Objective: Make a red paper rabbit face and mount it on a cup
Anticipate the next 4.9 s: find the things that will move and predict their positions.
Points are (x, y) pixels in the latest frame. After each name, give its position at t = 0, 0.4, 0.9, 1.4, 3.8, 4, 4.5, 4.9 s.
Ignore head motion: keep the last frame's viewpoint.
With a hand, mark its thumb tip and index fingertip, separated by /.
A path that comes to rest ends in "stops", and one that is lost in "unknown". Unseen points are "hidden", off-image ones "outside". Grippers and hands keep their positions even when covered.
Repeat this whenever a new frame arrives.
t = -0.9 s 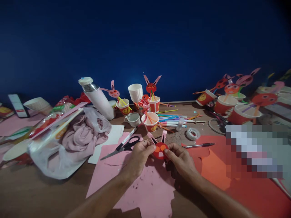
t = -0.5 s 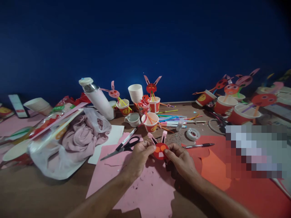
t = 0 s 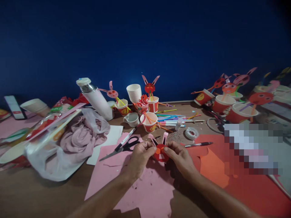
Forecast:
red paper rabbit face: (160, 152) (164, 159) (166, 157) (166, 155) (164, 139) (163, 143) (160, 144) (158, 144)
left hand: (157, 148)/(155, 151) (162, 152)/(160, 155) (161, 153)/(160, 156) (162, 156)/(160, 156) unknown
right hand: (163, 147)/(163, 150) (162, 149)/(163, 153) (165, 146)/(164, 151) (164, 146)/(164, 149) (170, 143)/(172, 151) (169, 144)/(171, 152) (165, 146)/(168, 154) (164, 146)/(166, 155)

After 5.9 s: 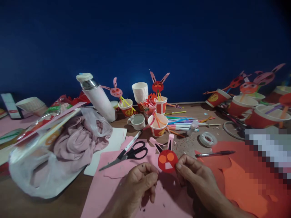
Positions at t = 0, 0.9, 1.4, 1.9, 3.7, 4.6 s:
red paper rabbit face: (168, 161) (164, 169) (173, 159) (170, 187) stops
left hand: (156, 173)/(153, 174) (158, 174)/(152, 179) outside outside (156, 209)/(149, 215) (122, 152)/(124, 153)
right hand: (175, 162)/(179, 173) (173, 171)/(177, 178) (181, 163)/(188, 172) (182, 190)/(186, 202) (181, 181)/(187, 199) (196, 121)/(201, 108)

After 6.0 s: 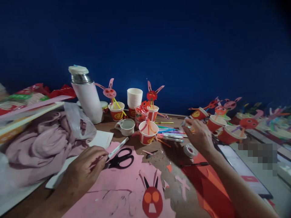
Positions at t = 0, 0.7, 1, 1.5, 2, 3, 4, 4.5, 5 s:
white marker with pink end: hidden hidden hidden hidden (147, 201) (174, 170) (179, 193) (175, 193) (175, 196)
pink marker cap: hidden hidden hidden hidden (131, 205) outside outside outside outside
left hand: (106, 157)/(107, 157) (111, 166)/(115, 168) (112, 168)/(116, 170) (113, 172)/(119, 175) (135, 211)/(134, 210) outside outside outside outside
right hand: (183, 125)/(183, 121) (174, 138)/(171, 136) (174, 138)/(171, 135) (179, 136)/(178, 133) (160, 203)/(148, 203) (181, 184)/(170, 173) (162, 195)/(162, 199) (159, 198)/(157, 200) (158, 200)/(158, 203)

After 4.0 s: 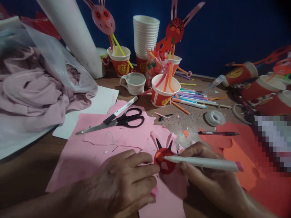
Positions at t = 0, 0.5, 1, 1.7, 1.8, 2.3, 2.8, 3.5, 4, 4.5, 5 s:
white marker with pink end: (204, 162) (198, 161) (200, 164) (221, 136) (220, 133) (212, 148) (212, 182) (204, 189) (188, 186) (229, 113) (192, 109)
pink marker cap: (154, 191) (156, 191) (158, 191) (155, 190) (154, 190) (151, 186) (150, 175) (151, 181) (147, 184) (192, 107) (174, 103)
left hand: (155, 195)/(152, 189) (157, 193)/(155, 186) (157, 191)/(153, 189) (156, 190)/(155, 184) (155, 189)/(155, 184) (157, 192)/(156, 185) (160, 188)/(155, 184) (160, 194)/(157, 196) (165, 201)/(147, 200) (140, 164)/(149, 167) (139, 161)/(142, 169)
right hand: (179, 160)/(179, 163) (174, 160)/(172, 162) (173, 163)/(173, 165) (207, 132)/(209, 137) (209, 130)/(211, 132) (208, 139)/(200, 146) (200, 185)/(191, 183) (183, 193)/(176, 182) (170, 202)/(166, 193) (227, 105)/(211, 109) (212, 112)/(211, 107)

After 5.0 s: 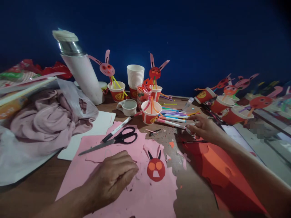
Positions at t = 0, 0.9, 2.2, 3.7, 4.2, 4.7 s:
pink marker cap: (161, 121) (161, 129) stops
white marker with blue end: hidden (185, 130) (210, 150) (177, 163) stops
orange marker cap: hidden (168, 124) (126, 177) (145, 193) (145, 192) (147, 193)
left hand: (134, 168)/(137, 177) (132, 168)/(136, 168) (132, 176)/(124, 188) (147, 197)/(145, 190) (148, 193)/(144, 192) (149, 195)/(145, 194)
right hand: (187, 125)/(187, 122) (191, 131)/(186, 130) (193, 155)/(181, 161) (160, 167)/(159, 169) (160, 170)/(156, 170) (160, 168)/(158, 172)

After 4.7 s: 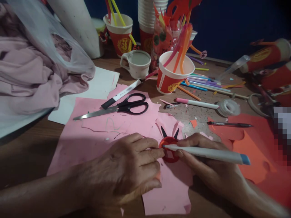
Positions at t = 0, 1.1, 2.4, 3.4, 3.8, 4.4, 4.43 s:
white marker with blue end: (207, 153) (231, 147) (210, 157) (212, 160) (213, 159) (211, 155) (212, 155)
right hand: (178, 151)/(174, 154) (198, 144)/(197, 145) (178, 152)/(176, 154) (180, 152)/(179, 158) (182, 152)/(181, 158) (181, 150)/(183, 157) (182, 149)/(184, 157)

